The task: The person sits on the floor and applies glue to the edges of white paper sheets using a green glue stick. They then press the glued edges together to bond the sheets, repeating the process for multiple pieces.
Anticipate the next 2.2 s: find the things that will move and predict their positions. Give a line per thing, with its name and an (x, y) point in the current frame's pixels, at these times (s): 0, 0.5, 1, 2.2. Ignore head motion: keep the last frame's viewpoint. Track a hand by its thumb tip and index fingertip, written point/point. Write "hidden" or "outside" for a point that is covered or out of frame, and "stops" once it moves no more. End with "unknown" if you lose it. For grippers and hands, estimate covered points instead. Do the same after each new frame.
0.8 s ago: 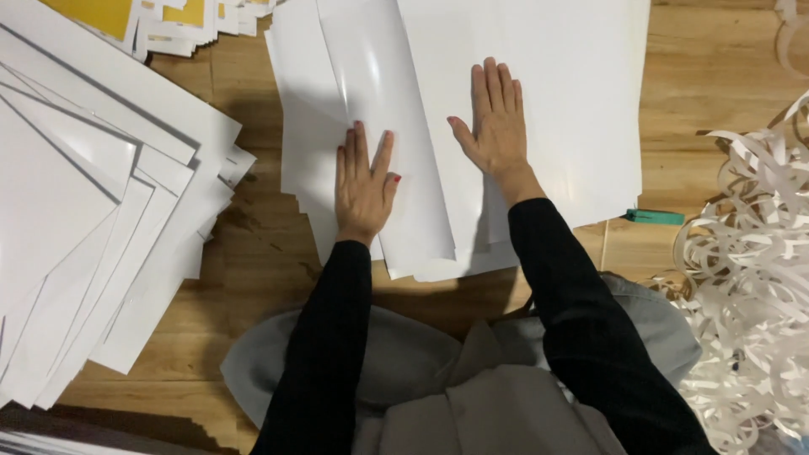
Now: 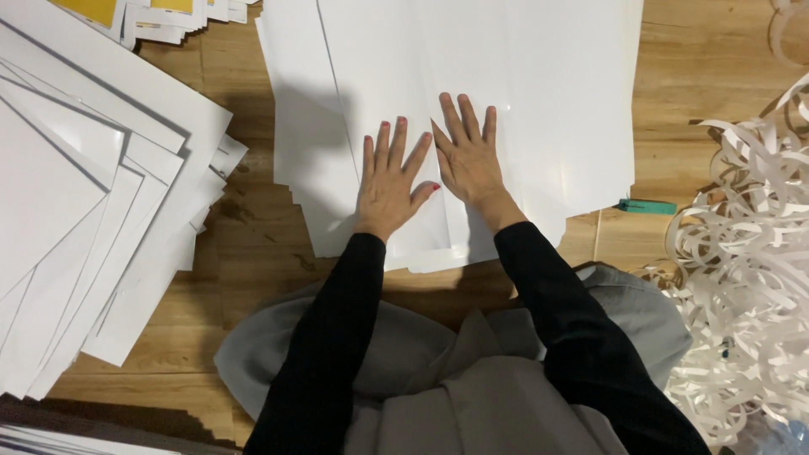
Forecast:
left hand: (440, 183)/(431, 134) (442, 187)/(434, 137) (444, 189)/(433, 136) (448, 205)/(441, 142)
right hand: (436, 148)/(423, 115) (446, 199)/(438, 159) (446, 245)/(443, 202) (451, 47)/outside

